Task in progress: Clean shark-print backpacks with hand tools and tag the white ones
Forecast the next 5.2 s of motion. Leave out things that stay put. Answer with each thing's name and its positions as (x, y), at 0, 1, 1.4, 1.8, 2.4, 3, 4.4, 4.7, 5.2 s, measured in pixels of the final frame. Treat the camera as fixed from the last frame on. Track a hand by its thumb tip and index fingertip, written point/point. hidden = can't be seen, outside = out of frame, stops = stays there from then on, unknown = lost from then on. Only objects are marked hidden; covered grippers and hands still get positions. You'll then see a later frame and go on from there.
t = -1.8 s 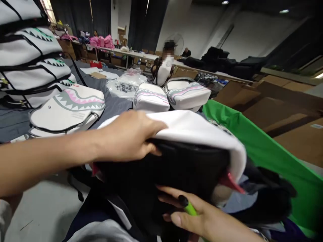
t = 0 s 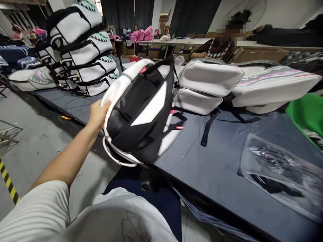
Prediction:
white backpack with black back panel: (141, 113) (167, 161) (166, 154) (166, 152) (160, 146) (160, 144) (162, 148) (164, 153) (188, 189)
green pen-shaped tool: hidden (227, 196) (199, 186) (209, 184) (214, 173) (215, 168) (217, 166) (211, 163) (233, 196)
left hand: (115, 106)/(114, 106) (188, 157)/(194, 155) (198, 164)/(190, 154) (192, 149)/(187, 138) (188, 159)/(186, 156) (188, 159)/(186, 155) (188, 159)/(186, 154) (182, 156)/(184, 148) (192, 175)/(185, 162)

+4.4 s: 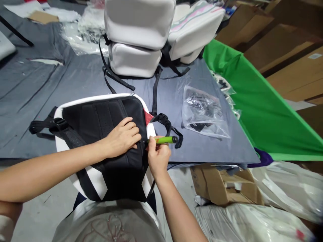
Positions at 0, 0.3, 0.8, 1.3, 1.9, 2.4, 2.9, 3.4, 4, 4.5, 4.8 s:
white backpack with black back panel: (106, 147) (110, 151) (132, 215) (133, 187) (133, 178) (124, 171) (121, 166) (120, 167) (119, 164) (122, 165) (128, 170)
green pen-shaped tool: (164, 140) (158, 140) (178, 209) (140, 179) (145, 156) (143, 154) (133, 152) stops
left hand: (138, 144)/(135, 139) (132, 142)/(131, 132) (135, 185)/(126, 168) (123, 140)/(128, 117) (128, 146)/(139, 119) (126, 140)/(137, 117) (126, 137)/(136, 117) (127, 138)/(136, 117) (127, 138)/(136, 116) (124, 137)/(136, 116) (111, 145)/(125, 114)
right hand: (149, 138)/(148, 141) (148, 138)/(148, 142) (153, 188)/(155, 177) (130, 172)/(126, 168) (136, 155)/(139, 150) (137, 154)/(131, 149) (130, 153)/(124, 148) (132, 153)/(121, 150) (129, 152)/(122, 147) (130, 152)/(122, 147) (126, 153)/(119, 147)

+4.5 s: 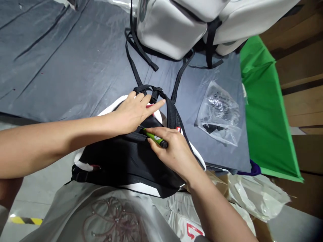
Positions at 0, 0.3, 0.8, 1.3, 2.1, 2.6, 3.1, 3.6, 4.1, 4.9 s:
white backpack with black back panel: (137, 149) (144, 155) (148, 159) (148, 157) (138, 153) (137, 155) (135, 155) (135, 154) (135, 154) (131, 153)
green pen-shaped tool: (154, 138) (153, 139) (142, 135) (132, 133) (131, 133) (131, 135) (130, 134) (131, 133) (129, 133) (220, 135)
left hand: (143, 120)/(164, 100) (126, 126)/(153, 94) (116, 119)/(147, 94) (112, 120)/(139, 88) (113, 120)/(139, 89) (111, 120)/(137, 92) (112, 120)/(137, 92) (111, 120)/(137, 92) (112, 118)/(136, 92) (114, 118)/(132, 91)
right hand: (149, 138)/(141, 131) (145, 138)/(139, 130) (137, 136)/(132, 128) (129, 134)/(123, 127) (123, 130)/(123, 126) (124, 132)/(122, 125) (124, 132)/(121, 125) (126, 133)/(121, 125) (125, 133)/(118, 125) (220, 134)/(218, 130)

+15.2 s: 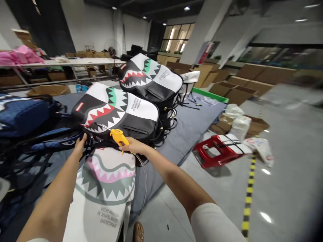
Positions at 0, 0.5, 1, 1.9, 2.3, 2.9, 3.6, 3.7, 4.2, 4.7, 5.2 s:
yellow air blow gun: (119, 138) (139, 123) (139, 125) (156, 210) (134, 231) (118, 236) (98, 199) (100, 182) (96, 197) (87, 193) (85, 196)
white backpack with pink shark mouth: (103, 192) (103, 192) (103, 192) (108, 178) (99, 188) (82, 206) (93, 210) stops
right hand: (119, 150)/(119, 146) (139, 131)/(138, 129) (138, 131)/(137, 130) (152, 205)/(153, 210) (130, 232)/(129, 229) outside (95, 198)/(105, 193) (98, 191)/(108, 187) (95, 204)/(104, 193) (86, 205)/(97, 191) (83, 204)/(95, 190)

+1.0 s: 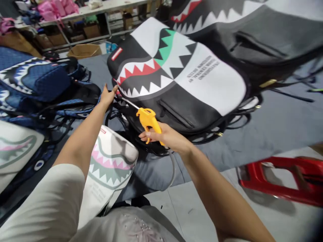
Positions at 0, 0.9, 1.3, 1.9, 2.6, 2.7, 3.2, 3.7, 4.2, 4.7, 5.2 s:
yellow air blow gun: (149, 122) (144, 224) (110, 234) (85, 240) (87, 186) (90, 173) (84, 186) (76, 179) (75, 180) (78, 191) (80, 182)
white backpack with pink shark mouth: (107, 171) (111, 161) (101, 167) (83, 178) (93, 182) (95, 182) (94, 180) (95, 179) (95, 179) (96, 178) (95, 176)
left hand: (117, 87)/(106, 84) (73, 210)/(85, 197) unknown
right hand: (143, 134)/(144, 129) (140, 218)/(142, 218) (103, 236)/(109, 224) outside/(92, 240) (82, 186)/(96, 183) (84, 182)/(98, 179) (79, 193)/(93, 184) (72, 190)/(87, 179) (70, 188)/(85, 178) (71, 190)/(88, 181) (76, 190)/(92, 182)

